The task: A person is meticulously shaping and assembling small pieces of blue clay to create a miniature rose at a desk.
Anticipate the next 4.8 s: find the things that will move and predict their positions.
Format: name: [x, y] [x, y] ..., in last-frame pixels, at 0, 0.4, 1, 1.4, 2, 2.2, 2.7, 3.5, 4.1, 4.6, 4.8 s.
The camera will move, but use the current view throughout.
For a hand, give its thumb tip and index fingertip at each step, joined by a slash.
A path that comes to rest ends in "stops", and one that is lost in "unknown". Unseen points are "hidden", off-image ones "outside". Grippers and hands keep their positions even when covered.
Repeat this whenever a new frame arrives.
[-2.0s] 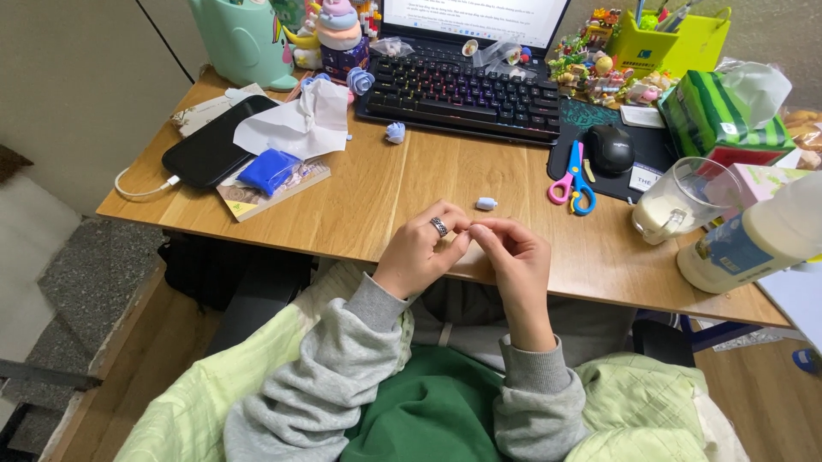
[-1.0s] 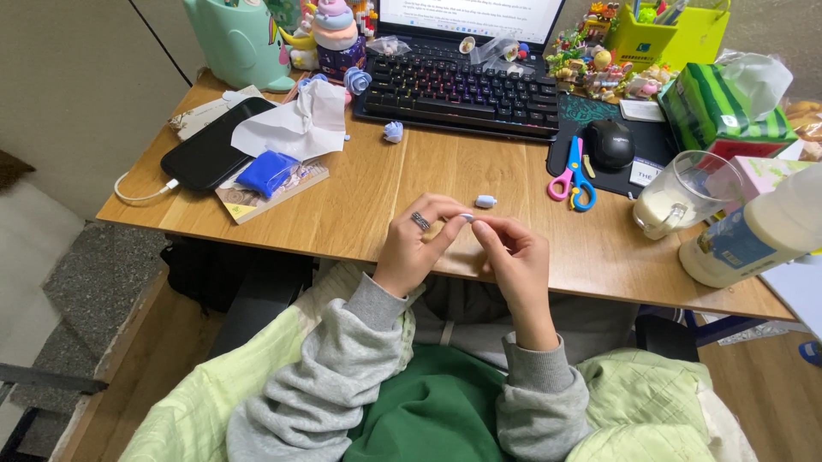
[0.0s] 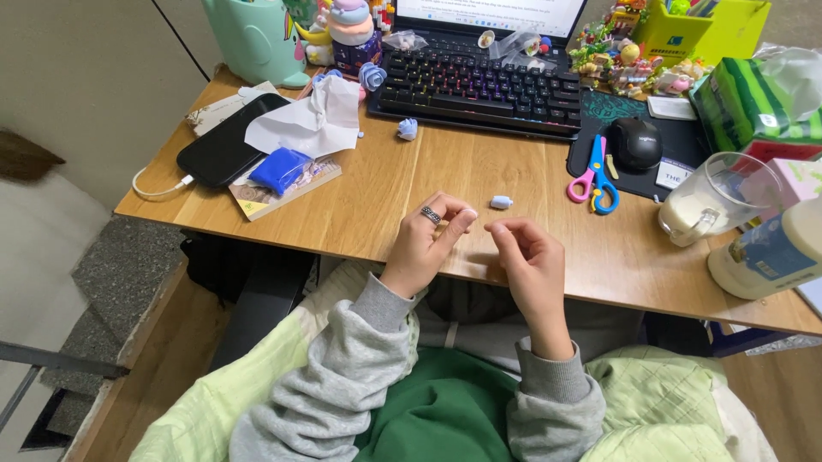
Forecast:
flat light blue clay petal: [476, 223] [480, 222] [490, 226] [486, 238] [486, 227] [488, 230] [476, 222] hidden hidden [493, 208] [477, 204]
left hand: [472, 213]/[472, 220] [475, 215]/[478, 225] [485, 231]/[488, 229] [487, 243]/[493, 234] [480, 234]/[484, 236] [484, 237]/[486, 233] [478, 224]/[479, 219] [476, 222]/[481, 213] [489, 234]/[490, 211] [499, 214]/[501, 219] [484, 208]/[490, 213]
right hand: [494, 225]/[487, 223] [489, 231]/[493, 213] [495, 228]/[501, 224] [491, 230]/[494, 222] [495, 229]/[496, 221] [497, 228]/[496, 228] [493, 230]/[488, 219] [486, 231]/[485, 223] [500, 251]/[484, 224] [518, 215]/[507, 187] [517, 211]/[501, 191]

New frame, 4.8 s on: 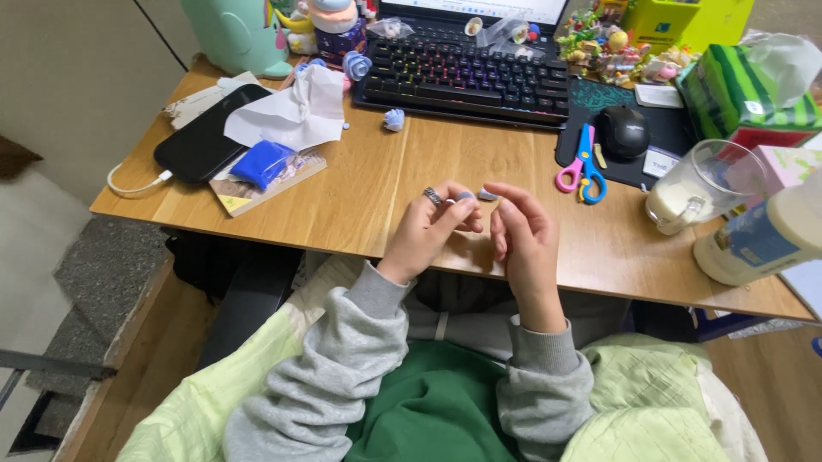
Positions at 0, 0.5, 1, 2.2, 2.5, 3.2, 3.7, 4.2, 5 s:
flat light blue clay petal: [465, 196] [485, 214] [486, 214] [489, 214] [486, 213] hidden hidden [489, 208] [476, 202]
left hand: [472, 200]/[478, 206] [486, 223]/[488, 219] [487, 225]/[495, 217] [482, 220]/[491, 219] [482, 221]/[489, 221] [486, 226]/[491, 221] [489, 229]/[492, 217] [486, 222]/[491, 216] [474, 208]/[478, 202]
right hand: [505, 203]/[489, 183] [477, 217]/[482, 202] [486, 214]/[488, 203] [489, 216]/[492, 200] [491, 212]/[492, 205] [490, 211]/[494, 202] [493, 207]/[492, 199] [490, 211]/[491, 194] [480, 220]/[485, 204]

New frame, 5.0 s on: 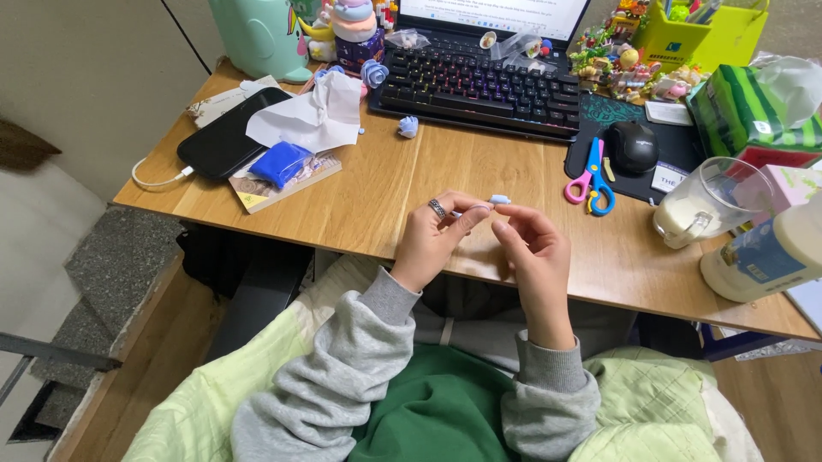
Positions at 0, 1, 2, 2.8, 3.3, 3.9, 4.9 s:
flat light blue clay petal: [488, 207] [497, 220] hidden hidden [497, 218] [498, 220] [495, 225]
left hand: [486, 212]/[490, 206] [495, 227]/[501, 194] [492, 233]/[501, 204] [491, 228]/[503, 201] [493, 225]/[501, 201] [495, 228]/[506, 206] [501, 239]/[506, 206]

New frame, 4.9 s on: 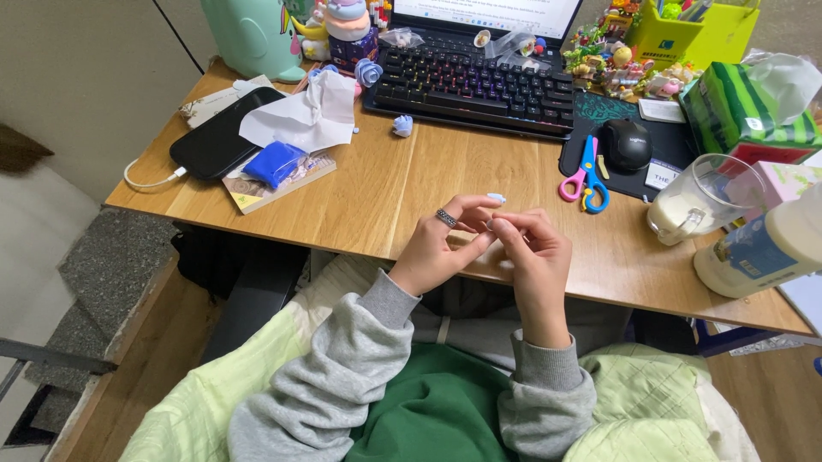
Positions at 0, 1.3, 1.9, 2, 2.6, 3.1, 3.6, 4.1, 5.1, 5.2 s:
flat light blue clay petal: [489, 223] [486, 218] [487, 218] [488, 218] [486, 219] [491, 218] [522, 208] [514, 196] [499, 177] [500, 175]
left hand: [495, 237]/[500, 204] [484, 221]/[487, 199] [483, 221]/[486, 199] [485, 222]/[486, 199] [480, 220]/[481, 198] [483, 223]/[486, 201] [475, 211]/[478, 193] stops
right hand: [495, 220]/[498, 209] [488, 219]/[492, 216] [486, 221]/[491, 218] [487, 221]/[492, 219] [480, 225]/[486, 221] [484, 221]/[491, 211] [526, 204]/[526, 197] [526, 202]/[516, 191] [487, 215]/[481, 176] [488, 213]/[482, 175]

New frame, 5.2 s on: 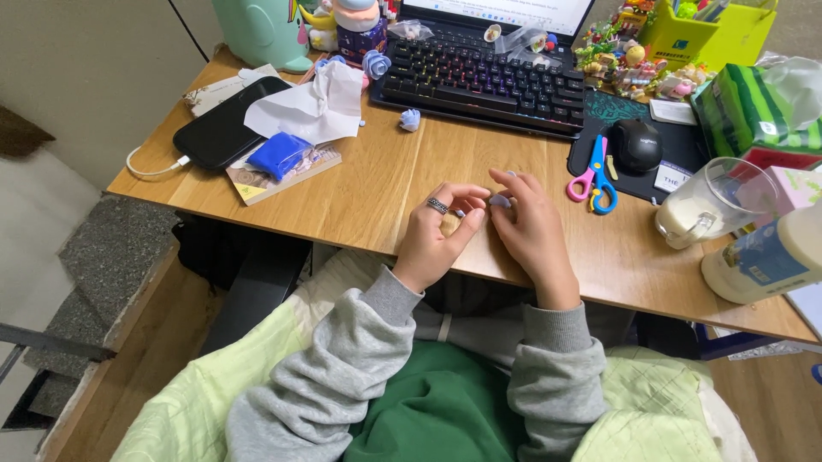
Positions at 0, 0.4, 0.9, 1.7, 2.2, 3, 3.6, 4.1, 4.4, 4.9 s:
flat light blue clay petal: [510, 173] [526, 188] [551, 214] [533, 213] [526, 213] hidden hidden [524, 216] [530, 216] [532, 217]
light blue clay rosebud: [500, 201] [507, 212] [514, 218] [501, 225] [511, 228] [507, 218] [508, 220] [511, 224] [505, 220] [502, 218]
tiny light blue clay scrap: [459, 213] [461, 214] hidden hidden hidden hidden [477, 257] [477, 257] hidden hidden
left hand: [481, 209]/[488, 193] [487, 214]/[490, 194] [509, 231]/[507, 203] [506, 242]/[503, 220] [506, 242]/[507, 218] [508, 232]/[508, 211] [506, 233]/[508, 213] [507, 234]/[513, 212] [501, 228]/[509, 215] [498, 226]/[502, 215]
right hand: [496, 212]/[491, 173] [495, 218]/[530, 170] [518, 227]/[553, 188] [519, 228]/[530, 191] [520, 224]/[520, 190] [517, 224]/[522, 193] [519, 224]/[519, 192] [518, 225]/[515, 193] [530, 226]/[524, 195] [529, 223]/[533, 194]

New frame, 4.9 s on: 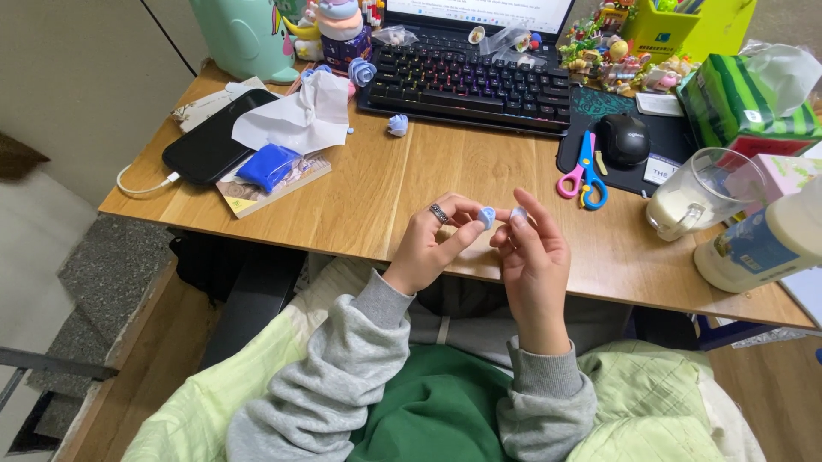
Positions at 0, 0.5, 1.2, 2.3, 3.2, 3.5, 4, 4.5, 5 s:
flat light blue clay petal: [519, 214] [520, 215] [502, 217] [505, 215] [505, 217] stops
light blue clay rosebud: [487, 217] [481, 209] [474, 212] [483, 230] [483, 232] [481, 233] [478, 223] [473, 210] [483, 209]
left hand: [485, 225]/[489, 214] [479, 219]/[483, 209] [474, 219]/[479, 208] [482, 238]/[485, 229] [482, 241]/[486, 232] [481, 242]/[484, 233] [476, 231]/[480, 224] [468, 215]/[479, 212] [476, 216]/[485, 209]
right hand: [517, 220]/[519, 191] [510, 220]/[516, 201] [499, 222]/[500, 207] [497, 221]/[509, 199] [494, 221]/[508, 199] [490, 222]/[502, 200] [493, 223]/[502, 219] [496, 222]/[501, 212] [498, 223]/[498, 225]

